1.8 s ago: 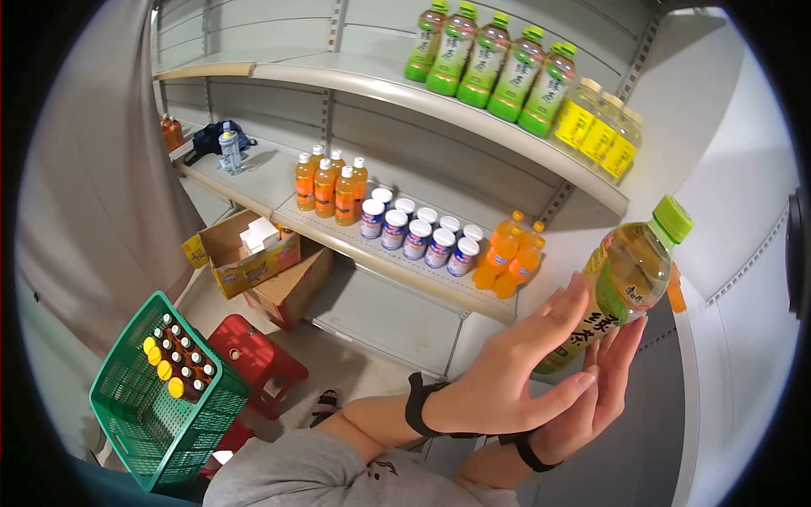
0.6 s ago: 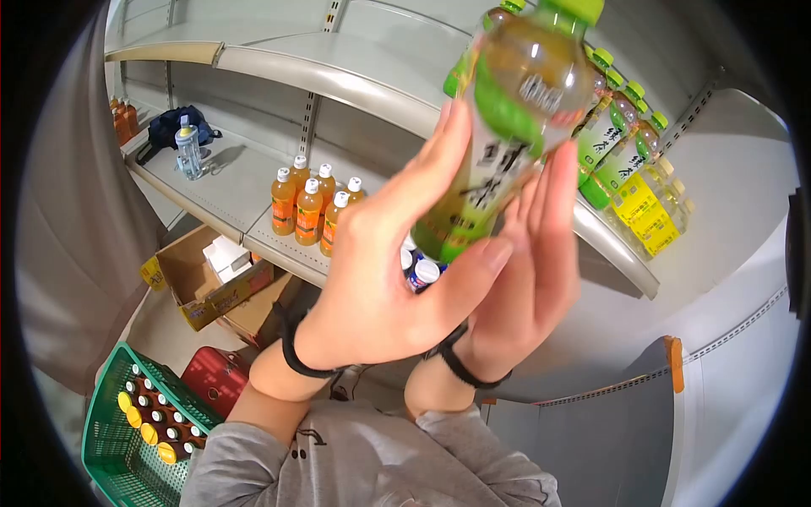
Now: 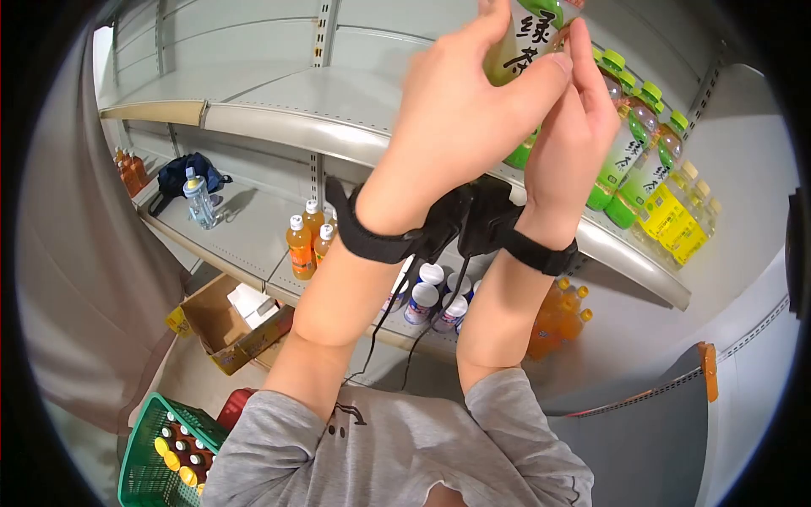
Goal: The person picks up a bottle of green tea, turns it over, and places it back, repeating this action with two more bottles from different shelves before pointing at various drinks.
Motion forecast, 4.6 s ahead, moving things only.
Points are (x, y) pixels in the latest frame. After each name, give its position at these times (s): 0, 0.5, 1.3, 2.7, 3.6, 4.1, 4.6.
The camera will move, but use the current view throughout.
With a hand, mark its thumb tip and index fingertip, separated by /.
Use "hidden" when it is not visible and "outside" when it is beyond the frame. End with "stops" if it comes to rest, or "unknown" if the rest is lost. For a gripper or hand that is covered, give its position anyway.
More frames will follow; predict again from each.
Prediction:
green tea bottle with green cap: (530, 44) (490, 70) (500, 73) (487, 91) stops
left hand: (577, 69)/(533, 15) (500, 77)/(499, 64) (497, 100)/(486, 89) (405, 78)/(421, 66) (326, 125)/(325, 123) (275, 126)/(277, 114) outside
right hand: (561, 65)/(576, 35) (513, 75)/(528, 55) (513, 119)/(512, 103) (563, 142)/(556, 124) (592, 181)/(586, 173) (678, 238)/(679, 227) (698, 131)/(701, 119)

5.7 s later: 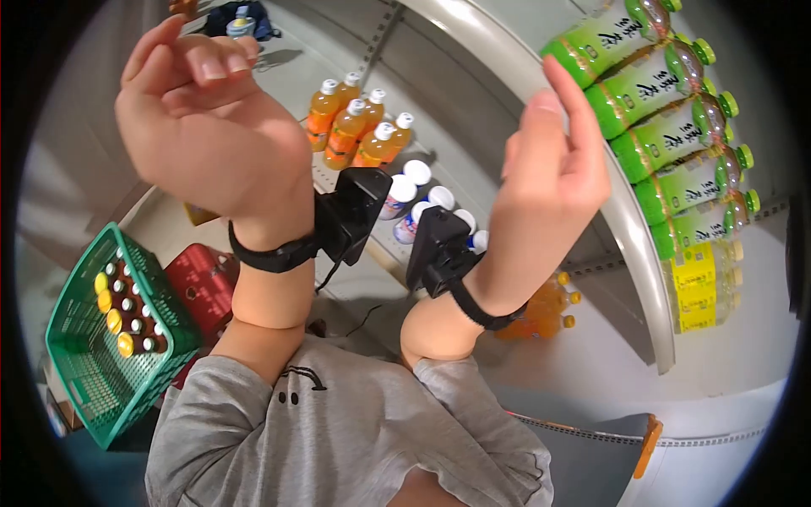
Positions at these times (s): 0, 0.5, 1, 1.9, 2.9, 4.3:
left hand: (150, 75)/(175, 32) (182, 93)/(198, 83) (246, 220)/(254, 205) (403, 473)/(416, 451) (365, 464)/(359, 412) (383, 472)/(393, 436)
right hand: (545, 99)/(546, 78) (569, 256)/(563, 226) (366, 325)/(363, 316) outside (468, 505)/(472, 487) outside/(468, 503)

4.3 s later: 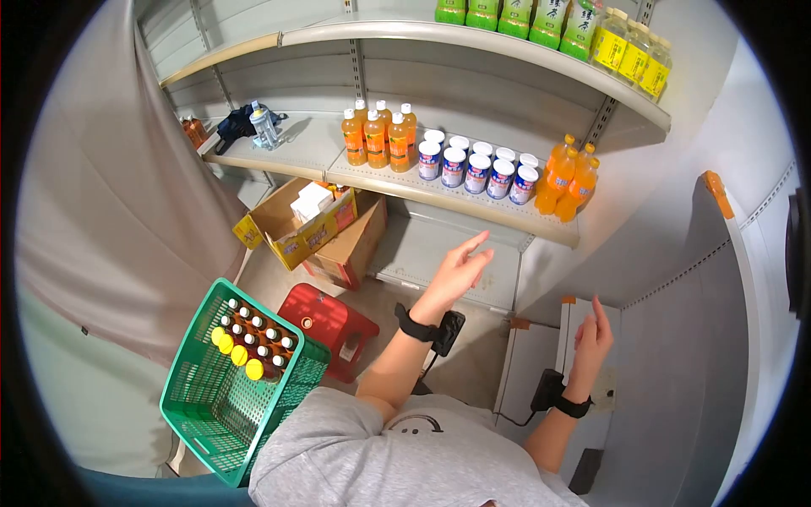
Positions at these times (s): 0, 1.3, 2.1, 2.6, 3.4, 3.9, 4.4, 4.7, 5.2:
left hand: (492, 254)/(487, 232) (413, 228)/(402, 205) (456, 241)/(449, 215) (502, 261)/(495, 232) (471, 234)/(455, 209) (493, 267)/(483, 235) (504, 297)/(507, 262) (499, 306)/(502, 271) (514, 310)/(535, 274)
right hand: (590, 317)/(596, 299) (590, 315)/(589, 302) (593, 324)/(588, 313) (601, 338)/(597, 327) (611, 334)/(604, 326) (608, 345)/(601, 337) (604, 353)/(598, 346) (602, 352)/(596, 345) (601, 347)/(594, 340)

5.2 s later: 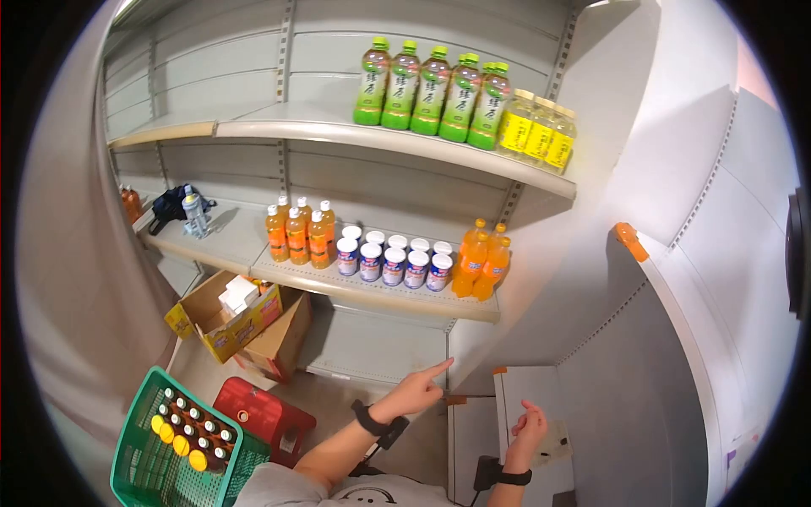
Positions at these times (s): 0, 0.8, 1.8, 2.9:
left hand: (436, 394)/(451, 359) (425, 394)/(441, 368) (425, 381)/(435, 371) (511, 451)/(489, 437)
right hand: (531, 409)/(523, 405) (530, 410)/(522, 405) (382, 440)/(383, 425) (403, 435)/(398, 412)

